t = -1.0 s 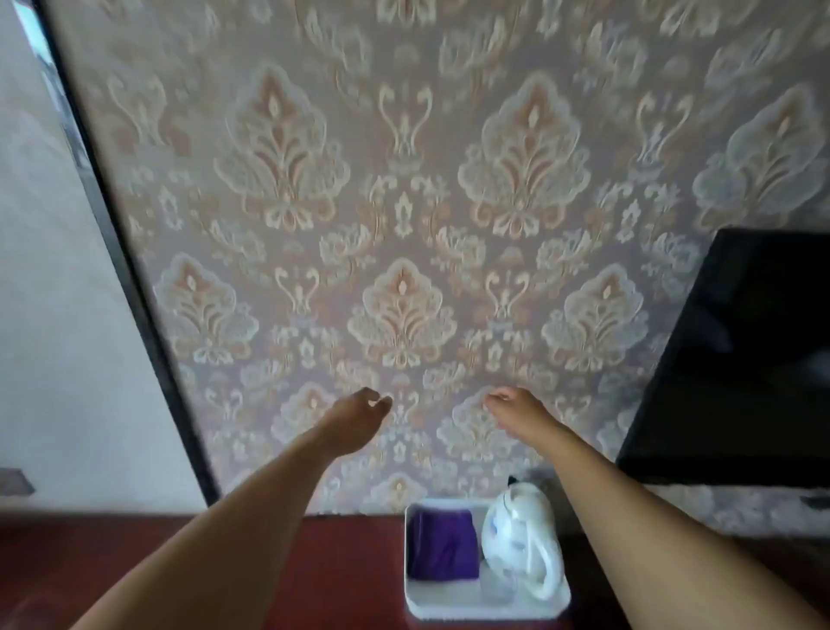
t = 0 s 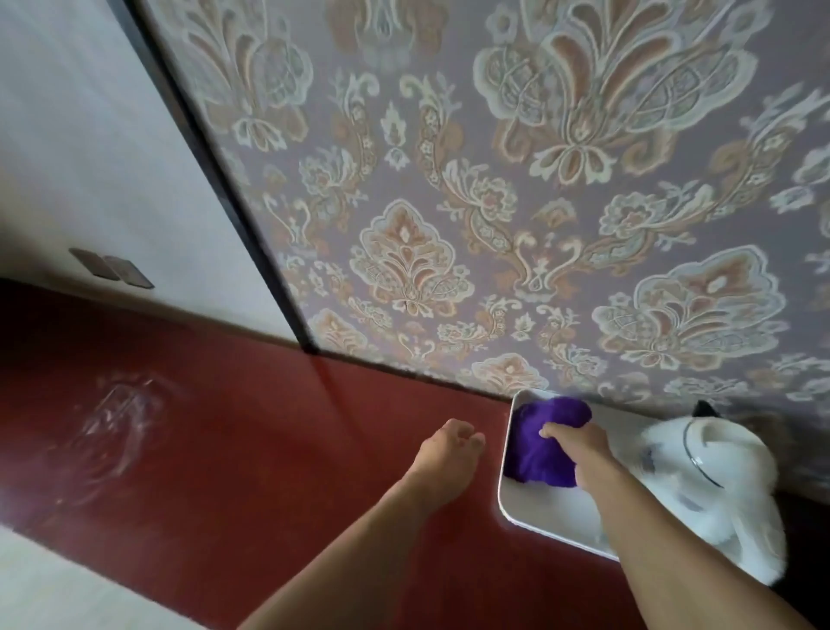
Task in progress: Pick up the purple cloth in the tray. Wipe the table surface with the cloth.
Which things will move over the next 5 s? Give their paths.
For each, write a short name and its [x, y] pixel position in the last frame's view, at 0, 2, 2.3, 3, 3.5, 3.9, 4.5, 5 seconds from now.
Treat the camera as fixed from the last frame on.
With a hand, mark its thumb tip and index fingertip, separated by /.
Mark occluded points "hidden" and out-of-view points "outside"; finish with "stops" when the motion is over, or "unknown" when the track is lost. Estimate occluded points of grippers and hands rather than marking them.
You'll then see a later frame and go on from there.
purple cloth: [546, 442] hidden [20, 471] [108, 360] [52, 491] [137, 387] [37, 417] outside
left hand: [481, 435]/[473, 433] [4, 363]/[32, 349] [39, 373]/[63, 356] stops

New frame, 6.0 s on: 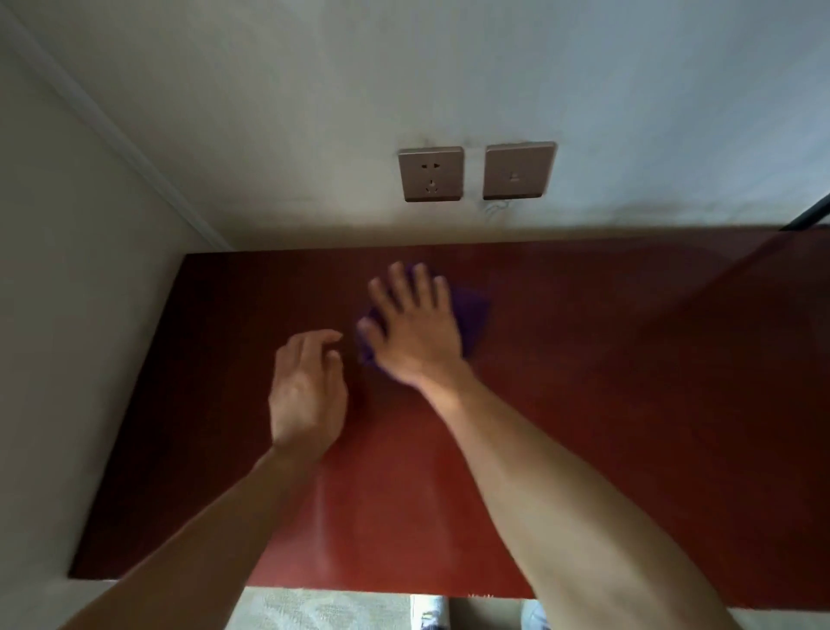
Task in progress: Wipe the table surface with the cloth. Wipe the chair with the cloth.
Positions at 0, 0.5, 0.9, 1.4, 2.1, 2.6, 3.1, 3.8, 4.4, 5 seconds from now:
purple cloth: [423, 322] [503, 500] [808, 481] [339, 527] outside [463, 501] [483, 516] hidden hidden hidden
left hand: [326, 356]/[333, 339] [386, 390]/[382, 360] [394, 393]/[384, 367] [339, 339]/[354, 336] [422, 401]/[374, 358] [393, 396]/[376, 362] [492, 442]/[459, 464] unknown
right hand: [367, 325]/[379, 288] [456, 535]/[443, 468] [739, 415]/[780, 403] [283, 582]/[275, 513] [797, 455]/outside [412, 506]/[415, 450] [482, 485]/[509, 483] unknown

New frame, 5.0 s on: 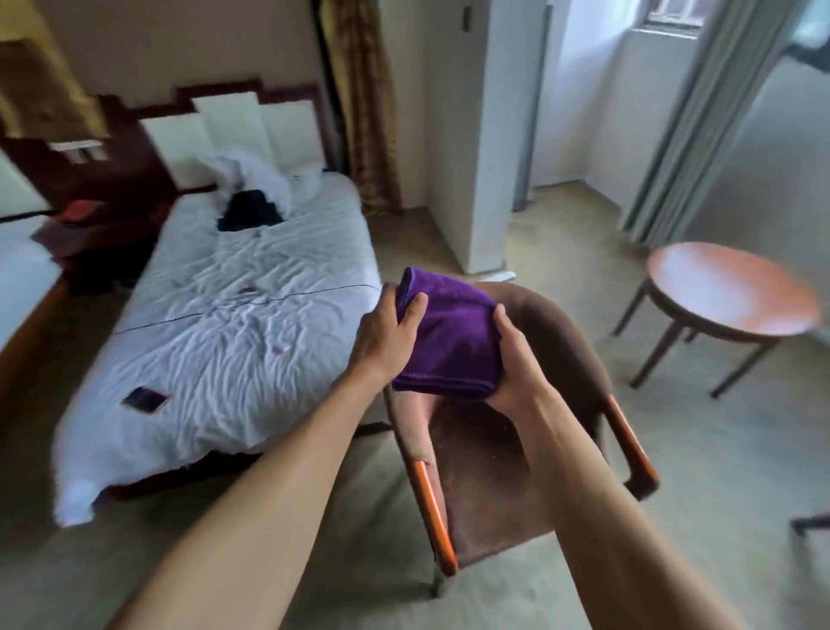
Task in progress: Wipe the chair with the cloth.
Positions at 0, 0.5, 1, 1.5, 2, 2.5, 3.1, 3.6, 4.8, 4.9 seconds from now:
purple cloth: [449, 335] [509, 331] [481, 357] [446, 351] [484, 320] [436, 383] [476, 337] [472, 439] [549, 433] [518, 430]
left hand: [424, 295]/[412, 303] [501, 297]/[493, 305] [460, 300]/[458, 290] [467, 300]/[469, 284] [463, 293]/[469, 281] [464, 296]/[469, 284] [465, 295]/[470, 283] [463, 313]/[466, 288] [454, 405]/[463, 402] [452, 404]/[460, 404]
right hand: [490, 304]/[450, 318] [520, 315]/[499, 319] [483, 351]/[477, 351] [463, 339]/[454, 339] [465, 323]/[482, 321] [443, 364]/[434, 370] [465, 341]/[464, 341] [481, 441]/[477, 438] [526, 427]/[546, 442] [490, 431]/[513, 429]

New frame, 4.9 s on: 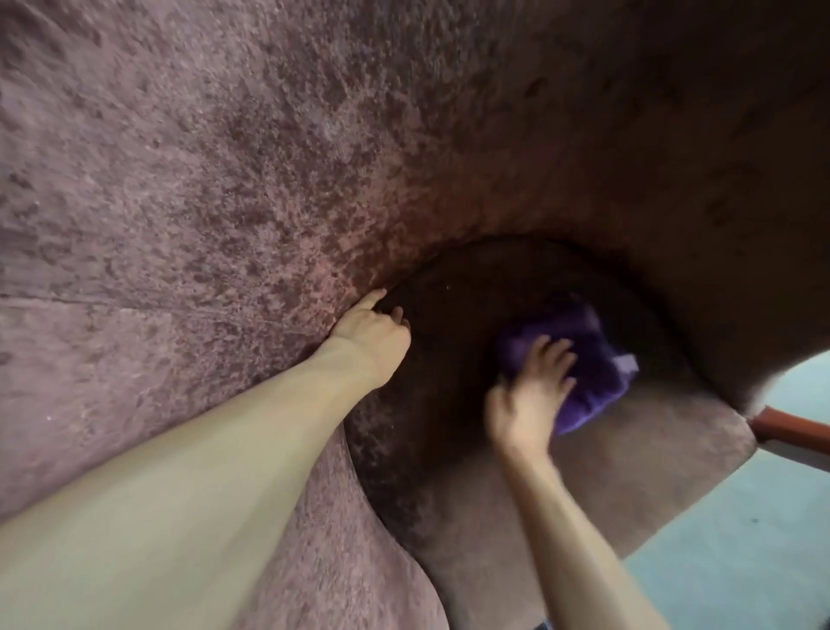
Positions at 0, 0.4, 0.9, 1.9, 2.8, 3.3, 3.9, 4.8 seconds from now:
purple cloth: [568, 366] [396, 419] [562, 469] [555, 355] [465, 383] [505, 301] [454, 449] [453, 519]
left hand: [383, 336]/[403, 315] [393, 317]/[424, 293] [404, 316]/[427, 296] [424, 274]/[402, 275] [420, 305]/[391, 304] [425, 238]/[413, 249] [414, 359]/[411, 332] [416, 367]/[416, 349]
right hand: [497, 384]/[546, 351] [396, 483]/[373, 436] [516, 529]/[533, 461] [522, 406]/[538, 357] [516, 414]/[491, 401] [453, 341]/[478, 283] [501, 494]/[465, 474] [492, 584]/[458, 562]

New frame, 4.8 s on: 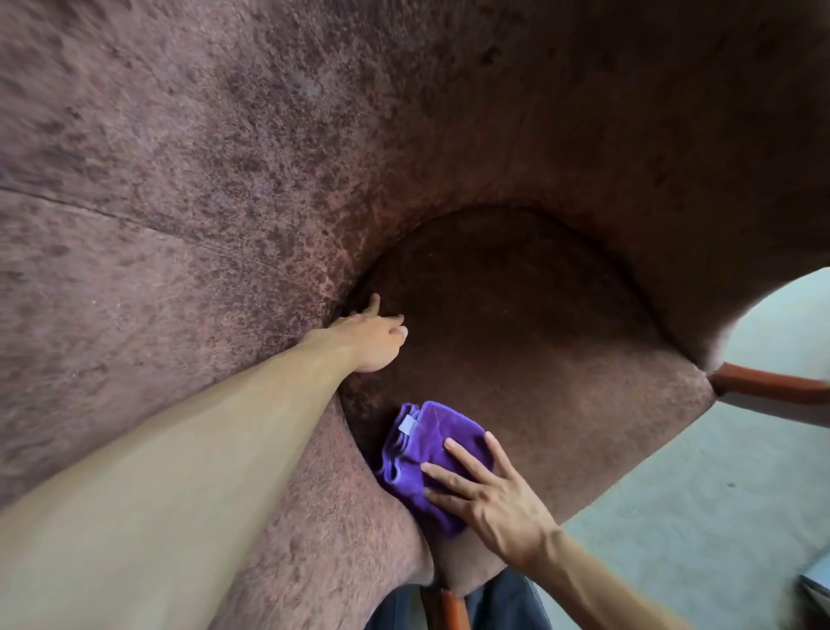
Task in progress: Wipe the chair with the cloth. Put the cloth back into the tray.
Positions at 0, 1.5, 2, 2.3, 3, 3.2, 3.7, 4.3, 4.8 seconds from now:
purple cloth: [436, 464] [423, 248] hidden hidden hidden hidden hidden hidden hidden
left hand: [400, 324]/[401, 311] [397, 203]/[390, 229] unknown
right hand: [469, 517]/[440, 502] [430, 252]/[426, 244] unknown

